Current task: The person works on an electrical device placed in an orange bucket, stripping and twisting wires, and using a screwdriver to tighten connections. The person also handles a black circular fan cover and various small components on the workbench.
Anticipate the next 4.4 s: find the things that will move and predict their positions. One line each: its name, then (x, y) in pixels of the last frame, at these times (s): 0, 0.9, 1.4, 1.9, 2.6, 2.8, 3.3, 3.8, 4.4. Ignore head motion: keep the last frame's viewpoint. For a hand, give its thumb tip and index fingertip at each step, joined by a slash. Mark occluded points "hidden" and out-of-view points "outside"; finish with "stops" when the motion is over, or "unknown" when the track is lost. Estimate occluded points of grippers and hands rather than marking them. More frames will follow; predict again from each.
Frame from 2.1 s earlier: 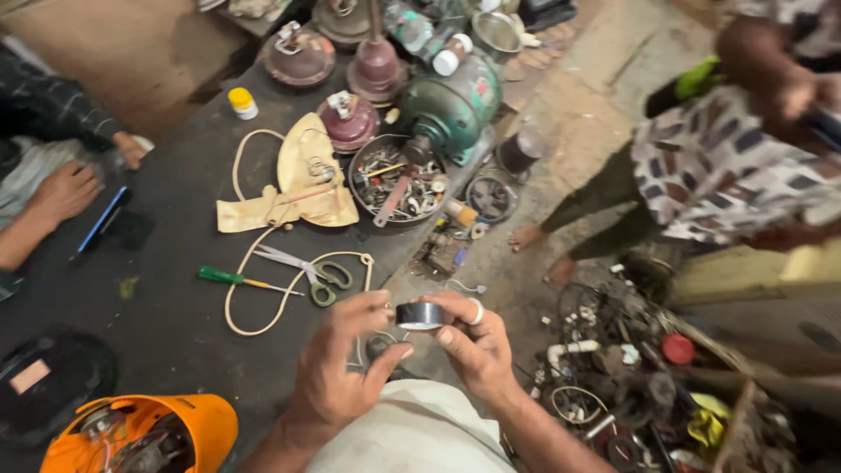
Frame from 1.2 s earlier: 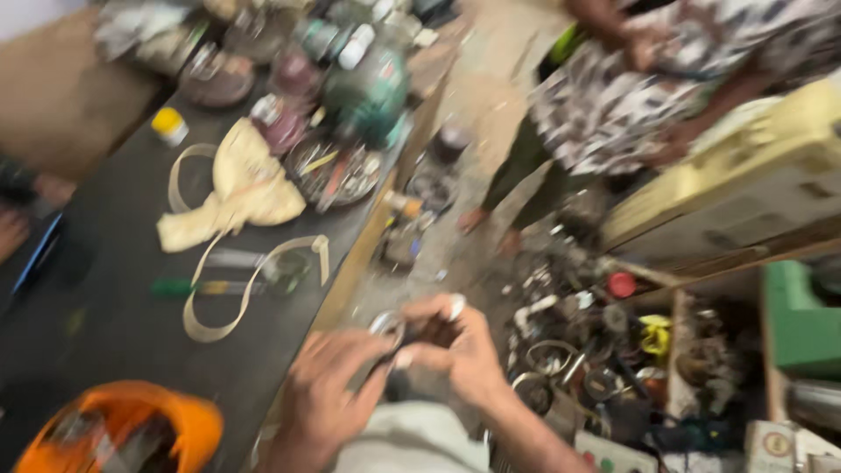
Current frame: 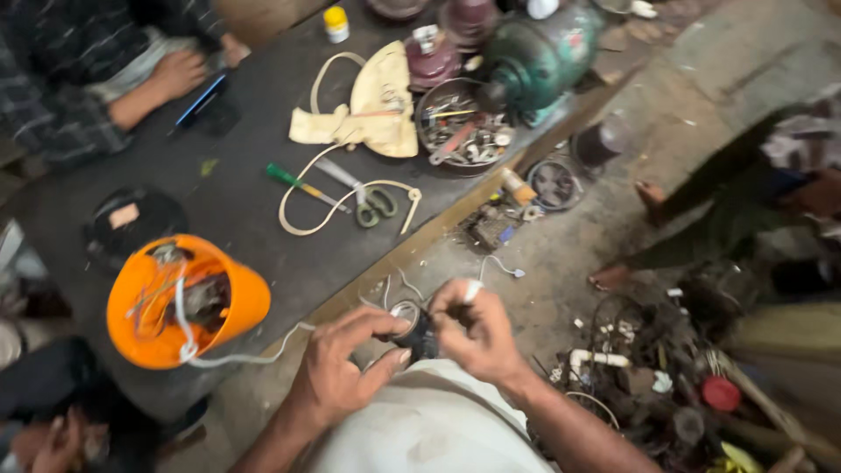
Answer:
black electrical tape roll: (407, 318) (405, 347) (395, 324) (384, 319) (377, 345) (393, 342) hidden hidden (279, 228)
left hand: (398, 359)/(397, 331) (385, 367)/(379, 340) (378, 356)/(402, 328) (378, 340)/(381, 325) (347, 352)/(361, 353) (377, 365)/(385, 345) (390, 289)/(373, 305) (317, 217)/(298, 206) (227, 331)/(230, 349)
right hand: (432, 320)/(433, 316) (417, 350)/(426, 324) (425, 323)/(423, 313) (420, 324)/(413, 305) (448, 325)/(427, 298) (417, 358)/(397, 292) (490, 360)/(500, 352) (516, 278)/(517, 274) (236, 356)/(228, 338)

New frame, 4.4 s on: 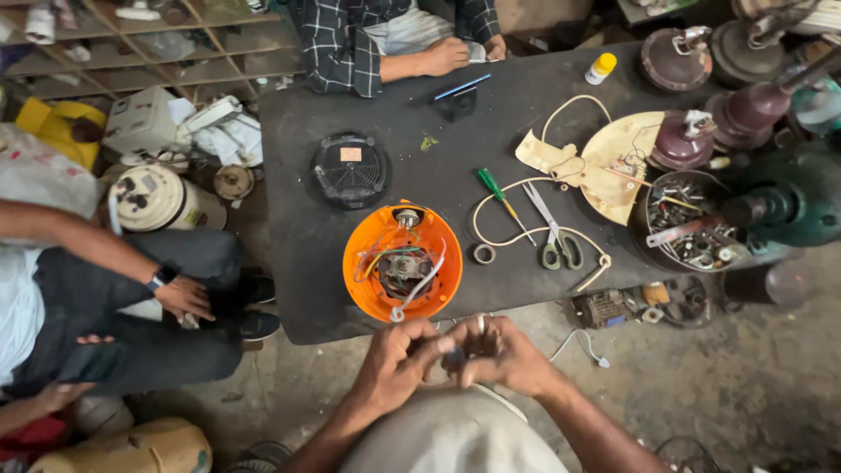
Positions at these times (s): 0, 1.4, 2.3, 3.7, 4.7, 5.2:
left hand: (449, 344)/(435, 356) (361, 273)/(366, 257) (369, 267)/(372, 262) (378, 262)/(376, 256) (383, 249)/(381, 248) (379, 264)/(380, 259)
right hand: (455, 374)/(448, 350) (370, 270)/(367, 271) (383, 281)/(387, 276) (398, 268)/(376, 250) (401, 266)/(382, 244) (401, 268)/(385, 252)

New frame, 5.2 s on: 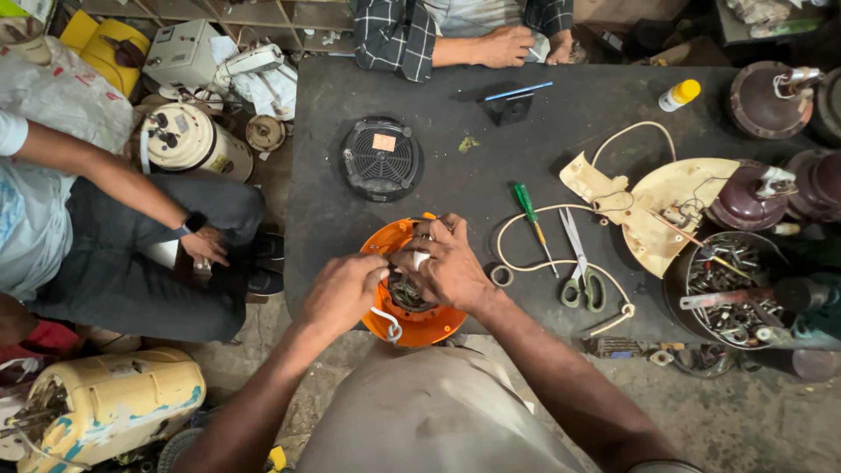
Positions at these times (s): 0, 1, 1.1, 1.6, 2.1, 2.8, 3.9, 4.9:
left hand: (385, 268)/(387, 261) (390, 267)/(387, 261) (391, 271)/(387, 261) (363, 267)/(345, 236) (371, 270)/(374, 252) (374, 282)/(371, 245) (449, 317)/(454, 313) (425, 303)/(433, 293)
right hand: (408, 275)/(394, 257) (402, 276)/(399, 263) (399, 278)/(394, 267) (403, 280)/(403, 268) (407, 281)/(398, 265) (409, 284)/(407, 251) (460, 339)/(467, 319) (422, 305)/(431, 293)

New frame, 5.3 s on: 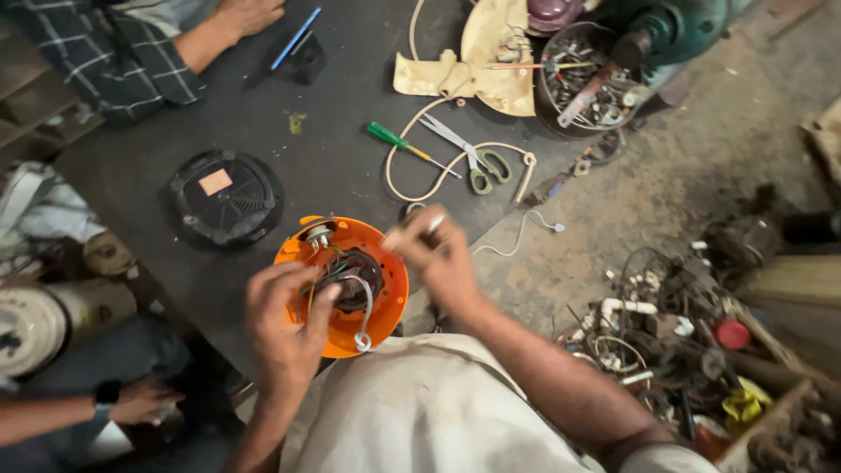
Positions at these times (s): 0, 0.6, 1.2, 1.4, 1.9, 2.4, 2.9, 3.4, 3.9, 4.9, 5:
orange appliance housing with motor: (342, 285) (342, 285) (342, 285) (342, 285) (350, 279) (412, 272) (415, 279) (358, 279) (343, 285) stops
left hand: (329, 291)/(308, 276) (285, 334)/(262, 324) (266, 291)/(260, 282) (259, 272)/(255, 261) (283, 303)/(285, 284) (298, 326)/(290, 314) (306, 289)/(298, 270) (215, 298)/(212, 301) (331, 258)/(335, 244) (395, 255)/(391, 228) (397, 256)/(393, 230)
right hand: (388, 239)/(404, 237) (439, 280)/(438, 278) (449, 258)/(450, 255) (437, 275)/(436, 270) (403, 274)/(395, 242) (445, 256)/(441, 244) (453, 268)/(446, 251) (411, 271)/(407, 246) (384, 244)/(374, 235) (416, 238)/(420, 216) (413, 247)/(418, 221)

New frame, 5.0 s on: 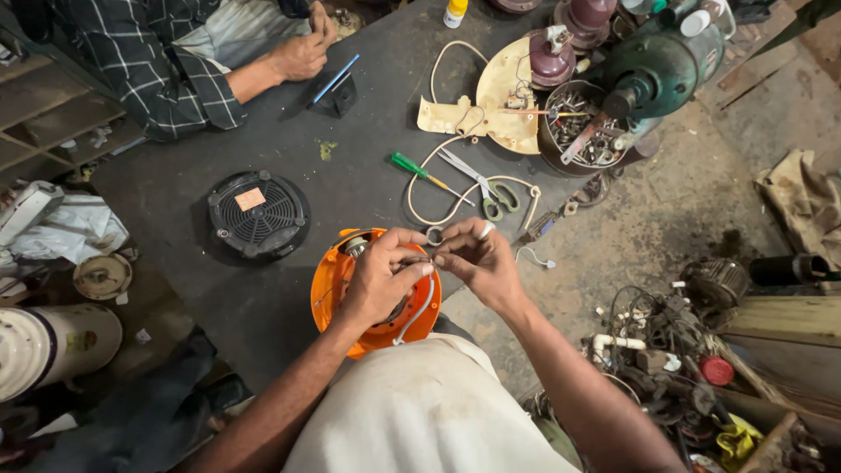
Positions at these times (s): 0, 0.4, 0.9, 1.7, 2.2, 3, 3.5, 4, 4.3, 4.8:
left hand: (428, 267)/(424, 244) (429, 271)/(429, 259) (433, 274)/(431, 265) (419, 281)/(419, 278) (419, 279)/(419, 276) (421, 284)/(421, 279) (422, 287)/(422, 284) (425, 286)/(425, 284) stops
right hand: (441, 260)/(447, 236) (443, 265)/(450, 237) (449, 268)/(455, 240) (433, 284)/(426, 273) (432, 271)/(431, 268) (432, 275)/(432, 274) (434, 287)/(438, 281) (437, 286)/(443, 279) (447, 283)/(444, 269) (443, 284)/(444, 269)

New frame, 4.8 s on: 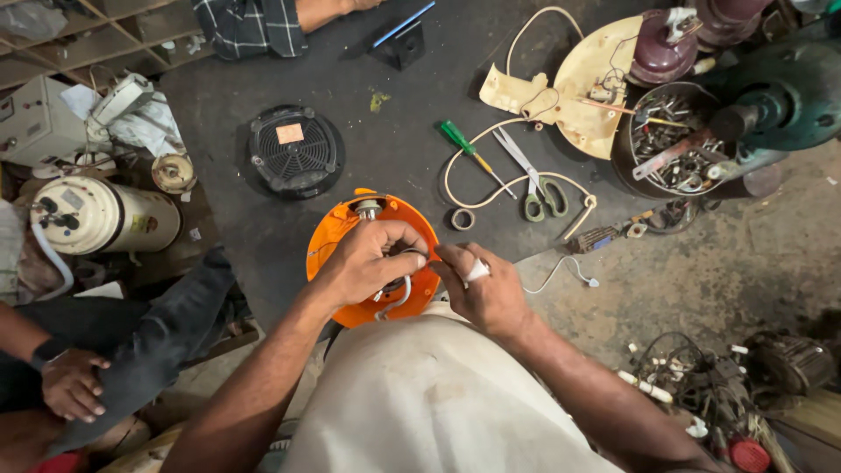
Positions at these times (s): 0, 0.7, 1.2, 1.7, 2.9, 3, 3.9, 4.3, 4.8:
black electrical tape roll: (463, 219) (463, 219) (463, 219) (463, 219) (440, 316) (429, 326) (404, 334) (404, 288) (520, 348)
left hand: (421, 261)/(424, 259) (410, 268)/(420, 251) (429, 265)/(442, 252) (413, 262)/(417, 252) (418, 362)/(431, 315) (413, 365)/(428, 330) (361, 349)/(391, 346) (385, 310)/(394, 299) (537, 453)/(589, 391)
right hand: (436, 265)/(442, 250) (438, 262)/(437, 267) (447, 262)/(445, 274) (492, 270)/(494, 285) (431, 348)/(439, 337) (423, 355)/(434, 343) (422, 354)/(429, 346) (417, 375)/(421, 371) (522, 405)/(526, 357)

